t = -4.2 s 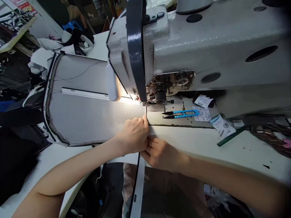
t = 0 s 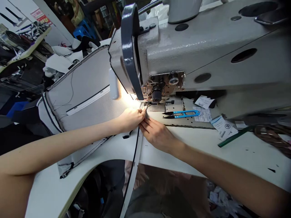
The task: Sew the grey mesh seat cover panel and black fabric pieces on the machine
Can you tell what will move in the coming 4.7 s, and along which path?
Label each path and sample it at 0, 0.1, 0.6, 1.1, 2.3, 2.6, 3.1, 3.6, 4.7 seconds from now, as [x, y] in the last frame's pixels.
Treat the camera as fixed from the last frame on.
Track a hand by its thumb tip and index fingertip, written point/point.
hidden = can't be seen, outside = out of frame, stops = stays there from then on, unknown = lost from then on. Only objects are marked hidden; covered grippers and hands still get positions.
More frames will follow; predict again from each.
grey mesh seat cover panel: [93, 109] [92, 110] [87, 115] [89, 125] [91, 131] [90, 130] [94, 124] [95, 116] [97, 113]
grey strip with black edge: [135, 163] [136, 164] [138, 164] [141, 167] [144, 163] [143, 165] [144, 151] [146, 143] [146, 136]
left hand: [136, 119]/[143, 111] [138, 118]/[143, 112] [133, 129]/[141, 113] [139, 127]/[144, 112] [137, 149]/[142, 126] [137, 145]/[144, 128] [140, 135]/[144, 119] [142, 138]/[145, 121] [138, 125]/[142, 122]
right hand: [144, 128]/[139, 124] [145, 127]/[140, 125] [144, 134]/[141, 133] [142, 143]/[142, 136] unknown

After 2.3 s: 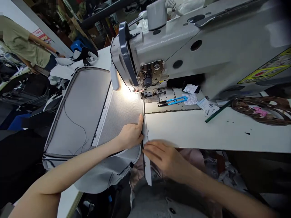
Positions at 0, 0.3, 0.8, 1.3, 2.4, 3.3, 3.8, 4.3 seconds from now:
grey mesh seat cover panel: [98, 121] [98, 120] [100, 116] [101, 109] [102, 107] [101, 101] [99, 102] [99, 103]
grey strip with black edge: [145, 145] [145, 146] [145, 135] [145, 128] [145, 123] hidden hidden hidden
left hand: [138, 134]/[141, 116] [139, 130]/[143, 117] [140, 122]/[142, 110] [142, 124]/[144, 111] [138, 114]/[141, 113] [138, 103]/[139, 106] [140, 113]/[143, 107] unknown

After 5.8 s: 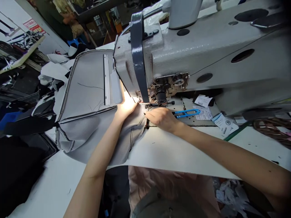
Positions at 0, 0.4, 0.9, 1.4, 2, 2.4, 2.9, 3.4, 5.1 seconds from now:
grey mesh seat cover panel: [98, 106] [99, 105] [98, 106] [97, 102] [96, 102] [98, 97] [98, 98] [97, 96] [56, 211]
left hand: [135, 98]/[135, 101] [137, 140]/[142, 129] [144, 128]/[144, 128] [143, 121]/[142, 123] [139, 128]/[149, 121] [137, 123]/[149, 116] [138, 118]/[148, 113] [142, 121]/[149, 115] outside
right hand: [150, 113]/[151, 119] [155, 117]/[152, 118] [156, 118]/[154, 120] [158, 115]/[155, 119] [157, 118]/[152, 117] [158, 115]/[149, 113] [158, 116]/[150, 115] [159, 117]/[154, 118] [74, 119]/[92, 121]

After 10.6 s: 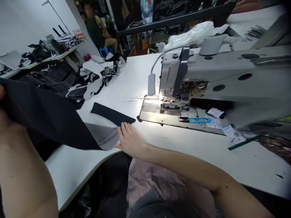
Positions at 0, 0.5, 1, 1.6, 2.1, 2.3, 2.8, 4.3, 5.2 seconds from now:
long black fabric piece with grey backing: [57, 120] [107, 86] [106, 125] [117, 121] [120, 119] [121, 118] [123, 117] [127, 108] [124, 107]
small tapered black fabric piece: [112, 114] [111, 112] [104, 116] hidden hidden hidden hidden [117, 128] [117, 125]
right hand: [116, 144]/[119, 130] [119, 120]/[117, 115] [156, 118]/[153, 121] [162, 119]/[162, 124] [163, 118]/[162, 124] [165, 117]/[163, 123] [166, 120]/[167, 126] [173, 116]/[171, 119] [191, 110]/[185, 108]

